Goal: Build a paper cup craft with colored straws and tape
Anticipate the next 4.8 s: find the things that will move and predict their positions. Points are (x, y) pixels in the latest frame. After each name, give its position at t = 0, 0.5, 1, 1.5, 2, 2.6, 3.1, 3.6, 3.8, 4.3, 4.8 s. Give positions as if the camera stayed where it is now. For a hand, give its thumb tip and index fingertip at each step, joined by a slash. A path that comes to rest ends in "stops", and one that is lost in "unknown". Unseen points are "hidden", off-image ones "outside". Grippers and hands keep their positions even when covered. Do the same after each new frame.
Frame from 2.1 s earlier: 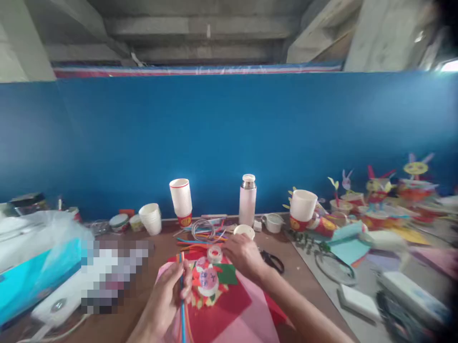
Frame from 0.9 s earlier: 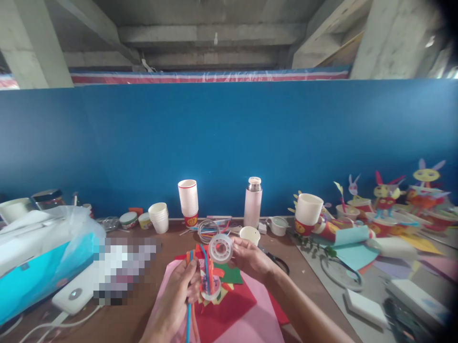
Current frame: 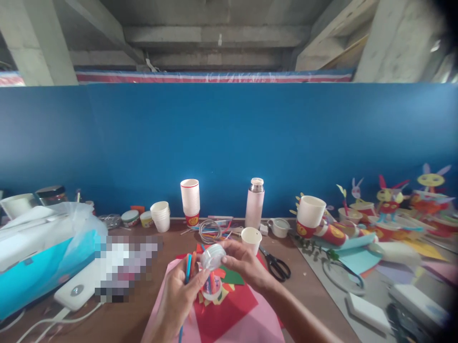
bunch of blue and orange straws: (186, 289) (189, 286) (187, 291) (188, 293) (187, 295) (189, 296) (189, 296) (193, 295) (193, 295) (194, 295) (194, 291)
left hand: (212, 267)/(206, 263) (213, 272)/(207, 263) (210, 270)/(203, 276) (207, 266)/(202, 277) (198, 259)/(189, 279) (207, 260)/(203, 273) (213, 266)/(206, 258) (214, 261)/(214, 256) (212, 264)/(211, 255) (215, 271)/(212, 252) (216, 276)/(208, 251)
right hand: (224, 259)/(218, 252) (220, 263)/(211, 260) (215, 263)/(208, 266) (216, 257)/(211, 268) (215, 257)/(209, 271) (219, 251)/(212, 273) (221, 249)/(213, 269) (214, 260)/(218, 267) (219, 255)/(220, 270) (216, 265)/(218, 272) (221, 262)/(222, 276)

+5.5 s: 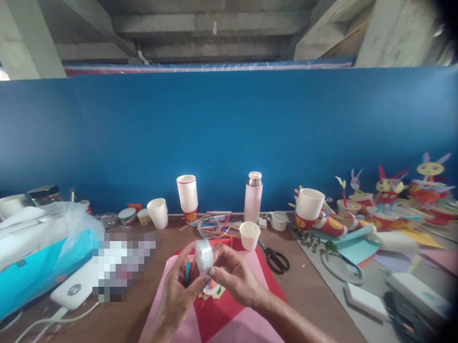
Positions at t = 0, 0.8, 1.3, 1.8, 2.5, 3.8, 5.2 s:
bunch of blue and orange straws: (188, 278) (191, 283) (184, 284) (183, 278) (183, 287) (186, 290) (182, 280)
left hand: (211, 274)/(196, 244) (208, 279)/(199, 249) (203, 266)/(201, 253) (199, 268)/(197, 254) (205, 263)/(199, 272) (210, 266)/(197, 276) (202, 266)/(201, 270)
right hand: (211, 270)/(213, 268) (218, 260)/(219, 263) (214, 265)/(214, 263) (214, 269)/(215, 267) (213, 267)/(212, 265) (214, 272)/(215, 265) (218, 272)/(215, 262)

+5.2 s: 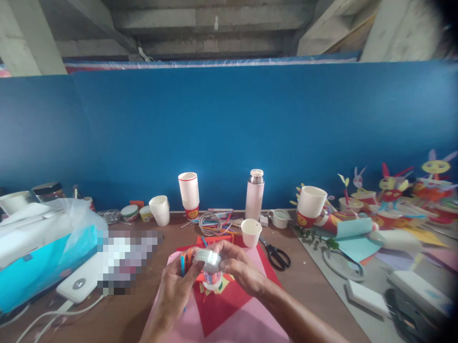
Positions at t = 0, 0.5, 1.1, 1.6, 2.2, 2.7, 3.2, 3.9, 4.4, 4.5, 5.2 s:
clear tape roll: (208, 259) (213, 265) (212, 264) (213, 266) (212, 267) (213, 263) (214, 266) (214, 267) (212, 266) stops
bunch of blue and orange straws: (184, 275) (192, 277) (186, 274) (191, 277) (190, 277) (187, 274) (193, 279) (193, 278) (188, 273) stops
left hand: (204, 262)/(202, 265) (209, 271)/(211, 262) (205, 269)/(208, 257) (210, 274)/(209, 272) (208, 274)/(209, 270) (204, 272)/(206, 257) (208, 274)/(211, 262) (209, 274)/(213, 268) (205, 271)/(207, 266) (204, 272)/(206, 267) (205, 268)/(206, 269)
right hand: (220, 268)/(216, 258) (220, 267)/(215, 266) (226, 271)/(216, 263) (219, 269)/(215, 267) (220, 269)/(213, 270) (226, 267)/(218, 261) (219, 270)/(215, 270) (221, 268)/(214, 267) (228, 272)/(215, 268) (228, 273)/(215, 270) (224, 265)/(212, 266)

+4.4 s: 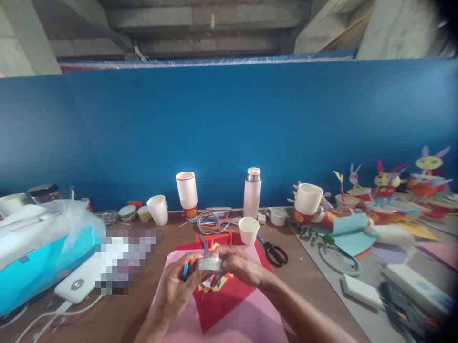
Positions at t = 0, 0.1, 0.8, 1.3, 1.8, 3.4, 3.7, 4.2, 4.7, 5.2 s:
clear tape roll: (210, 264) (209, 264) (208, 262) (210, 261) (211, 264) (207, 255) (205, 260) (208, 259) (207, 254) (211, 256)
bunch of blue and orange straws: (186, 272) (185, 271) (186, 272) (187, 270) (189, 274) (182, 277) (182, 282) (181, 289) (184, 284) (193, 272)
left hand: (202, 269)/(204, 264) (202, 270)/(204, 264) (202, 266)/(204, 267) (205, 269)/(206, 256) (204, 274)/(206, 270) (199, 259)/(200, 267) (203, 261)/(203, 255) (197, 259)/(199, 264) (197, 260)/(197, 268) (214, 271)/(212, 256)
right hand: (226, 269)/(212, 265) (226, 270)/(212, 267) (221, 263)/(210, 264) (222, 266)/(212, 261) (217, 266)/(209, 270) (215, 261)/(207, 256) (210, 266)/(206, 255) (213, 264)/(207, 260) (216, 257)/(208, 250) (216, 261)/(209, 250)

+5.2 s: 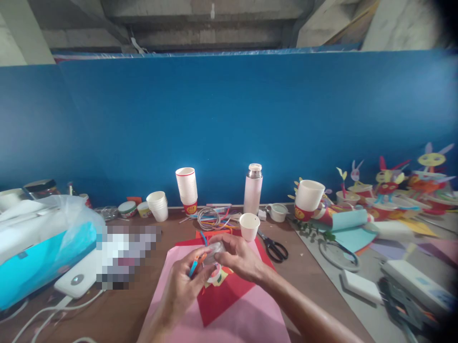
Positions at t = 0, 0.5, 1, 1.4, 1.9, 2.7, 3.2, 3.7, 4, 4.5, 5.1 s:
bunch of blue and orange straws: (193, 268) (191, 269) (188, 269) (191, 270) (193, 270) (191, 271) (189, 268) (192, 272) (184, 267) (190, 270) (190, 270)
left hand: (214, 267)/(213, 252) (209, 267)/(214, 255) (208, 264)/(211, 258) (211, 267)/(213, 258) (211, 268)/(213, 262) (211, 268)/(212, 267) (207, 264)/(209, 254) (210, 267)/(212, 269) (202, 263)/(201, 268) (208, 267)/(209, 265) (209, 268)/(209, 267)
right hand: (217, 257)/(209, 246) (219, 262)/(210, 247) (223, 259)/(210, 253) (214, 264)/(209, 256) (221, 259)/(211, 244) (223, 260)/(212, 252) (222, 255)/(212, 244) (222, 261)/(210, 256) (223, 259)/(213, 250) (214, 256)/(212, 255) (221, 257)/(214, 258)

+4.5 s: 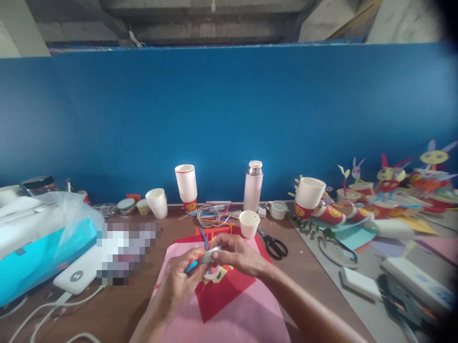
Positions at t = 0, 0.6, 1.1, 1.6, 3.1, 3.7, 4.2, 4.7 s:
left hand: (208, 264)/(209, 262) (209, 265)/(209, 264) (211, 264)/(213, 253) (213, 266)/(215, 263) (206, 267)/(208, 267) (211, 266)/(212, 256) (208, 265)/(209, 257) (209, 266)/(209, 262)
right hand: (214, 254)/(212, 252) (221, 255)/(213, 255) (221, 258)/(214, 258) (220, 265)/(213, 260) (225, 260)/(214, 261) (220, 256)/(214, 258) (224, 255)/(217, 252) (226, 256)/(218, 260)

